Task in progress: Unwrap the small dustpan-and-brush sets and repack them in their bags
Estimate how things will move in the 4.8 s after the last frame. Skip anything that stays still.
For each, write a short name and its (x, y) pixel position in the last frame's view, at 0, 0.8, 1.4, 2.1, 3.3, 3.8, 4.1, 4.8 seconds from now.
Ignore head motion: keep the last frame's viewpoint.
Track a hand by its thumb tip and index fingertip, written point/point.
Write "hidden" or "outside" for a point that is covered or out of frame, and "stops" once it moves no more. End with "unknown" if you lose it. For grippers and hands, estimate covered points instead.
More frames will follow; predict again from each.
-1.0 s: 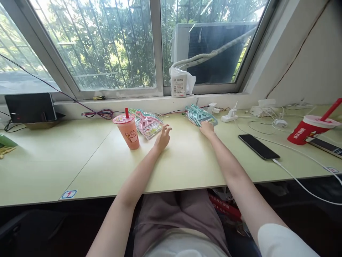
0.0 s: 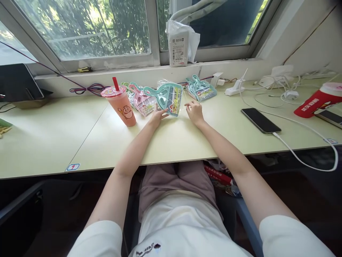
teal mini dustpan: (168, 97) (175, 100) (177, 103) (193, 95) (171, 105) (180, 106) (180, 111) (177, 118)
teal mini brush: (168, 98) (175, 101) (177, 104) (193, 95) (171, 105) (180, 109) (185, 113) (204, 117)
yellow printed label card: (176, 101) (182, 104) (184, 105) (198, 98) (203, 105) (210, 110) (210, 110) hidden
clear plastic bag: (168, 95) (175, 97) (173, 99) (159, 90) (144, 96) stops
left hand: (168, 109)/(162, 99) (170, 109)/(169, 100) (168, 107)/(168, 104) (159, 104)/(162, 103) (162, 100)/(161, 98) (176, 104)/(174, 106) (179, 105)/(177, 109) (167, 112)/(162, 115)
right hand: (188, 106)/(184, 106) (186, 99)/(188, 100) (183, 104)/(188, 100) (198, 100)/(202, 97) (204, 104)/(205, 100) (175, 103)/(178, 101) (178, 102)/(186, 106) (197, 108)/(204, 108)

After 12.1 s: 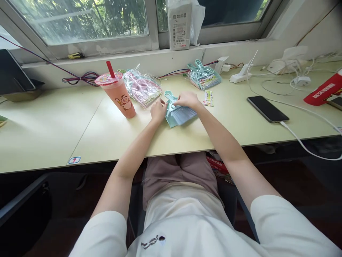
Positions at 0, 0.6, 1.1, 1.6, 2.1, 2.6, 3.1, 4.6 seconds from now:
teal mini dustpan: (178, 114) (185, 113) (184, 114) (184, 111) (168, 92) (168, 93) (167, 96) (170, 95)
teal mini brush: (180, 112) (186, 114) (184, 114) (184, 112) (167, 93) (168, 94) (167, 97) (169, 96)
yellow printed label card: (208, 99) (208, 99) (208, 99) (208, 94) (197, 101) (192, 89) (182, 93) (182, 92)
left hand: (167, 102)/(165, 104) (178, 102)/(174, 105) (179, 100)/(177, 108) (178, 101)/(174, 103) (167, 98)/(161, 94) (168, 100)/(161, 95) (169, 103)/(161, 98) (170, 102)/(162, 96)
right hand: (173, 105)/(178, 101) (177, 96)/(180, 92) (174, 96)/(178, 95) (200, 89)/(199, 86) (193, 106)/(197, 96) (193, 91)/(193, 90) (185, 94)/(187, 95) (180, 96)/(185, 97)

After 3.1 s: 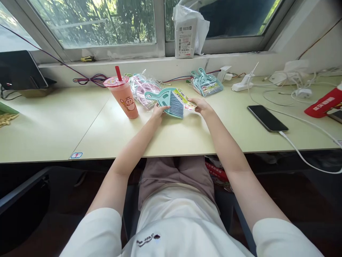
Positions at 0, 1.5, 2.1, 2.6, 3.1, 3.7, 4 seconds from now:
left hand: (171, 108)/(164, 103) (172, 107)/(164, 101) (175, 108)/(167, 100) (178, 108)/(170, 99) (175, 108)/(161, 101) (177, 108)/(162, 98) (179, 108)/(165, 100)
right hand: (187, 100)/(189, 101) (182, 102)/(186, 103) (182, 105)/(184, 102) (182, 103)/(180, 101) stops

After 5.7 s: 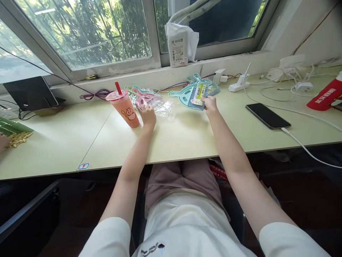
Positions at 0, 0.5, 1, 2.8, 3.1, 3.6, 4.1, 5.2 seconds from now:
teal mini dustpan: (192, 96) (190, 104) (182, 101) (175, 94) (173, 96) (177, 100) stops
teal mini brush: (192, 96) (190, 103) (182, 101) (175, 95) (173, 96) (177, 101) stops
yellow printed label card: (199, 94) (197, 99) (189, 99) (182, 97) (180, 98) (183, 105) stops
clear plastic bag: (162, 110) (157, 109) (155, 101) (169, 91) (168, 92) (174, 95) stops
left hand: (155, 111)/(157, 108) (160, 113)/(162, 113) (159, 108)/(161, 109) (171, 104)/(175, 106) (175, 110)/(173, 108) (178, 114)/(175, 112) stops
right hand: (200, 98)/(198, 95) (198, 103)/(198, 101) (189, 102)/(188, 99) (182, 98)/(183, 97) (181, 100)/(182, 100) (189, 94)/(190, 94) (188, 98)/(191, 96) (185, 95)/(189, 94)

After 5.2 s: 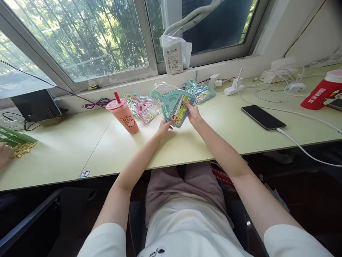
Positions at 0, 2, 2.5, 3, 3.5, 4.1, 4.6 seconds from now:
teal mini dustpan: (175, 106) (148, 124) (165, 106) (171, 105) (172, 103) (177, 100) (174, 105)
teal mini brush: (175, 107) (148, 125) (165, 107) (171, 106) (172, 104) (177, 100) (174, 105)
yellow printed label card: (181, 111) (158, 125) (170, 111) (175, 112) (177, 111) (182, 105) (179, 110)
clear plastic bag: (173, 102) (144, 125) (163, 104) (171, 103) (172, 100) (176, 97) (174, 103)
right hand: (181, 100)/(185, 100) (156, 126)/(157, 121) (168, 110)/(171, 108) (179, 109)/(180, 108) (182, 101)/(184, 103) (181, 107)/(185, 100) (179, 109)/(182, 103)

